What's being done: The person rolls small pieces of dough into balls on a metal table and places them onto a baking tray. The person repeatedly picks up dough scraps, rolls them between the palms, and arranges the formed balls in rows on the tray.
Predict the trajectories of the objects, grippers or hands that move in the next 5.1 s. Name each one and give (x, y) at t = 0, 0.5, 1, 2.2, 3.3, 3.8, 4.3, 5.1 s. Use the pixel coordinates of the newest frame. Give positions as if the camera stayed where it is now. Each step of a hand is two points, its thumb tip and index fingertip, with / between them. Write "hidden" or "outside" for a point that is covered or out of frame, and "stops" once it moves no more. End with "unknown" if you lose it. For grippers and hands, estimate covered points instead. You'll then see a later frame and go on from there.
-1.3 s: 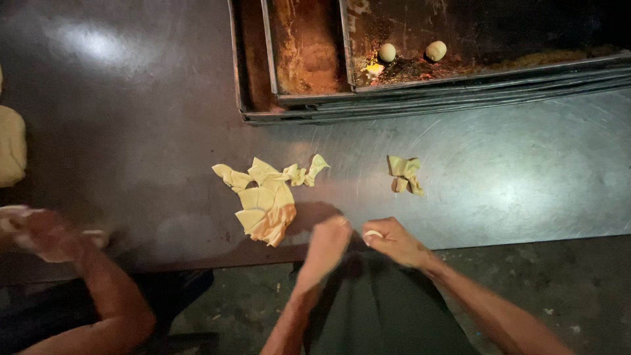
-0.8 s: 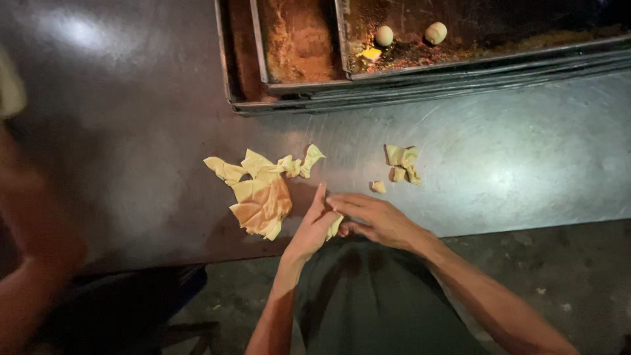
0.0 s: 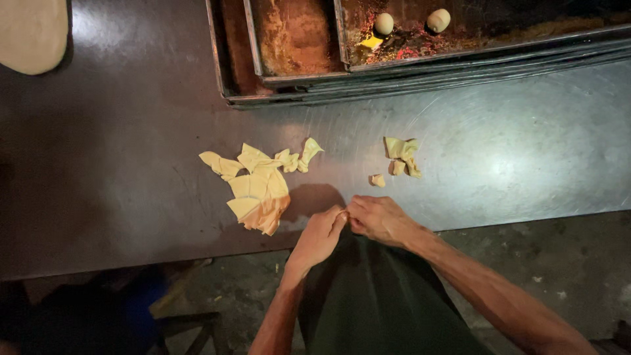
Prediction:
small dough lump: hidden (367, 174) (354, 166) stops
pale dough piece: (319, 212) (311, 207) hidden hidden hidden hidden hidden (321, 183)
pale dough piece: hidden hidden hidden (432, 209) hidden hidden hidden (488, 162)
left hand: (344, 214)/(341, 219) (306, 196)/(314, 185) (344, 217)/(347, 222) (313, 228)/(305, 196) (321, 195)/(322, 169) (328, 204)/(329, 173) (317, 198)/(311, 172) (336, 191)/(327, 174)
right hand: (351, 222)/(354, 214) (372, 185)/(368, 157) (354, 222)/(336, 203) (429, 205)/(444, 176) (447, 180)/(447, 160) (454, 169)/(450, 148) (452, 159)/(455, 140) (483, 165)/(492, 151)

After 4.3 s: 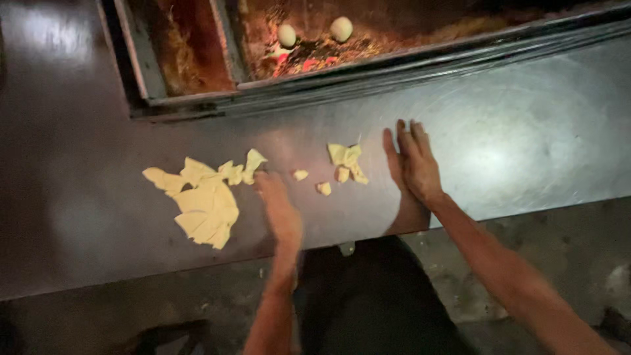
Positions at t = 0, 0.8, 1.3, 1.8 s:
pale dough piece: hidden (258, 195) (274, 107) outside
pale dough piece: hidden (422, 165) outside hidden
left hand: (274, 206)/(265, 181) (269, 203)/(259, 187) outside (312, 172)/(308, 154)
right hand: (400, 161)/(402, 142) (418, 168)/(424, 154) outside (356, 177)/(354, 161)

